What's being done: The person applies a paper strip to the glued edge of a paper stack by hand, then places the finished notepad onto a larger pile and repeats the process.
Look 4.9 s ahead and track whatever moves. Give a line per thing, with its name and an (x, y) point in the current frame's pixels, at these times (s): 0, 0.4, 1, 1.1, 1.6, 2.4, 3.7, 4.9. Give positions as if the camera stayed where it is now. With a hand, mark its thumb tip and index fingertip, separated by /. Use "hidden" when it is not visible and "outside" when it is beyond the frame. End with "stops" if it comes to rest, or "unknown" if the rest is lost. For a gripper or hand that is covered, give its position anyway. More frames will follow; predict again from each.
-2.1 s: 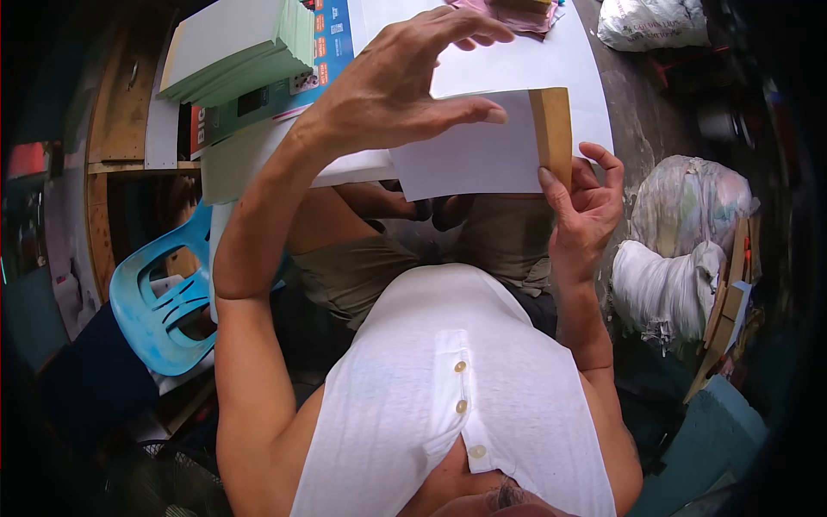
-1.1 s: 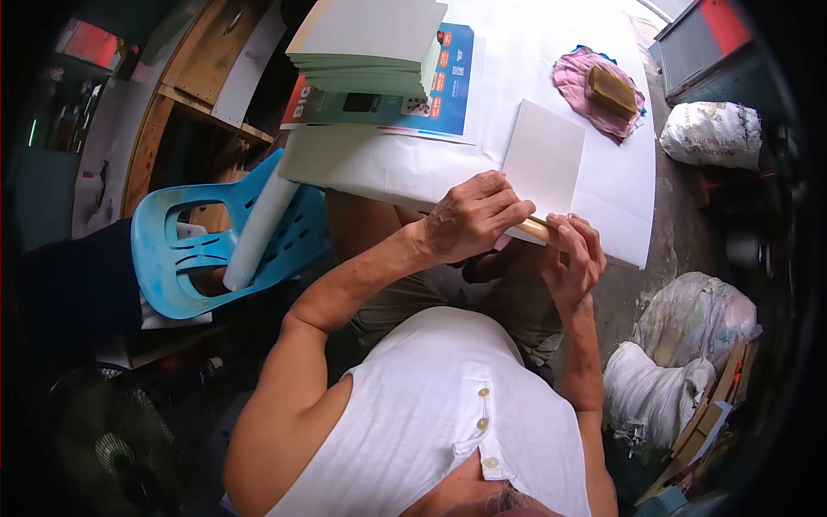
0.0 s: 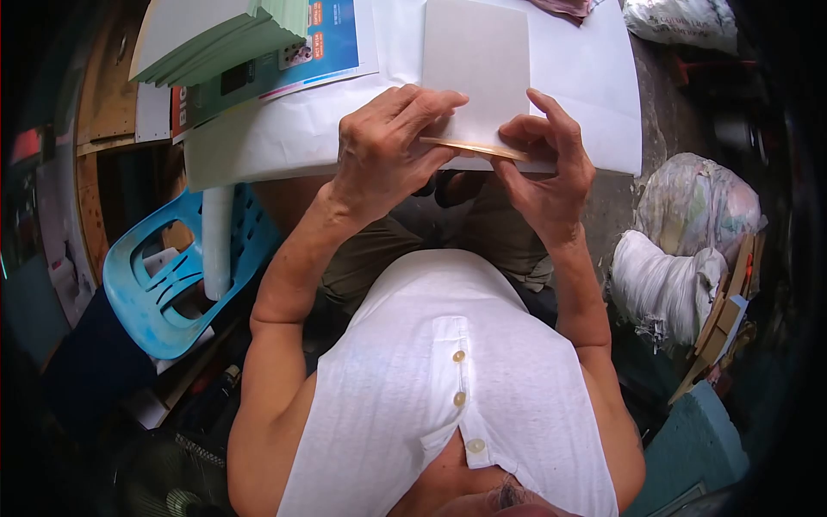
left hand: (449, 143)/(465, 102) (427, 142)/(464, 103) (425, 128)/(426, 118) (424, 125)/(423, 117) (424, 120)/(423, 112) (431, 126)/(424, 121) (457, 126)/(452, 84) (433, 114)/(445, 85)
right hand: (498, 153)/(530, 91) (528, 153)/(542, 93) (530, 146)/(534, 142) (528, 152)/(535, 146) (524, 129)/(533, 131) (520, 131)/(534, 130) (501, 102)/(508, 80) (528, 109)/(520, 85)

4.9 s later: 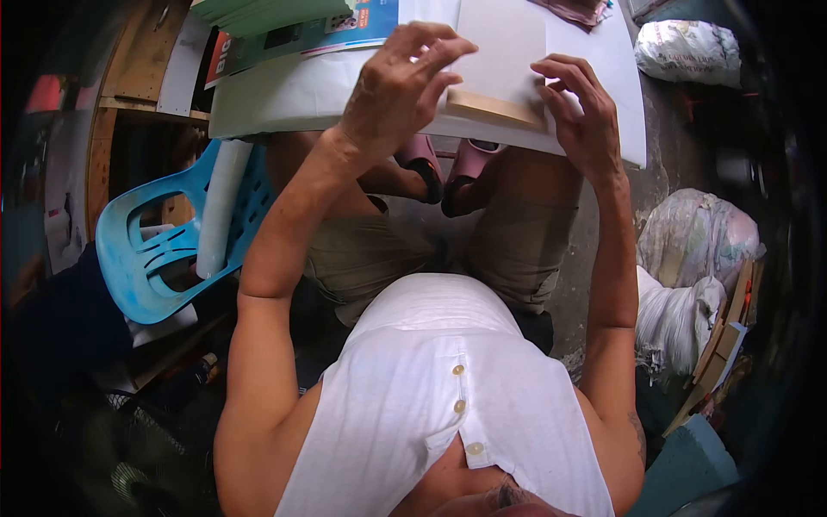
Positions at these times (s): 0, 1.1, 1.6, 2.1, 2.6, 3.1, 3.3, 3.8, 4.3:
notepad with brown paper strip: (500, 58) (490, 65) (494, 61) (477, 67) (485, 86) outside outside stops
left hand: (464, 82)/(478, 52) (438, 117)/(445, 101) (469, 124)/(480, 107) (464, 149)/(454, 105) (455, 102)/(467, 79) unknown
right hand: (546, 91)/(540, 66) (538, 131)/(537, 110) (545, 135)/(544, 112) (503, 154)/(512, 129) (486, 101)/(498, 47) outside outside outside outside

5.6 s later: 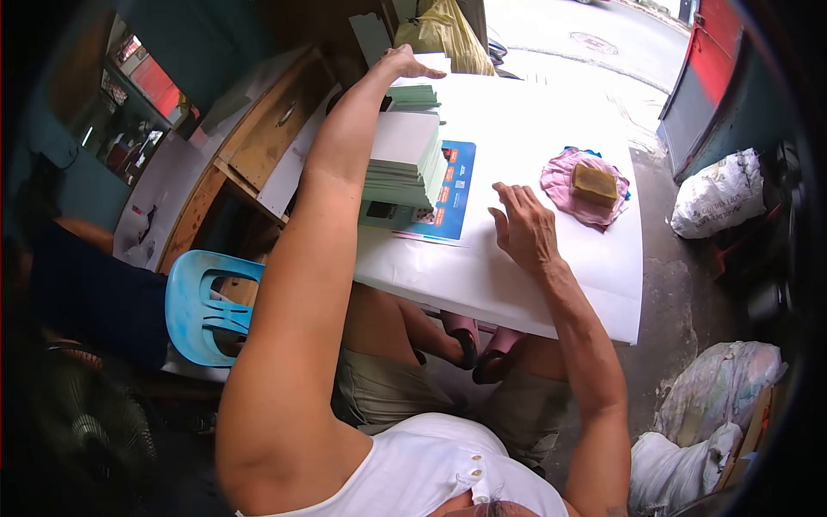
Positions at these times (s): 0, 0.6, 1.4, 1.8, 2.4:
smaller stack of green-edged paper pads: (417, 84) (417, 84) (433, 88) (492, 96) (528, 115)
left hand: (442, 80)/(403, 52) (402, 41)/(372, 53) (420, 66)/(424, 85) (490, 73)/(486, 94) (530, 80)/(510, 75)
right hand: (497, 210)/(497, 189) (494, 218)/(500, 201) (459, 91)/(465, 103) (532, 89)/(530, 108) (558, 98)/(577, 109)

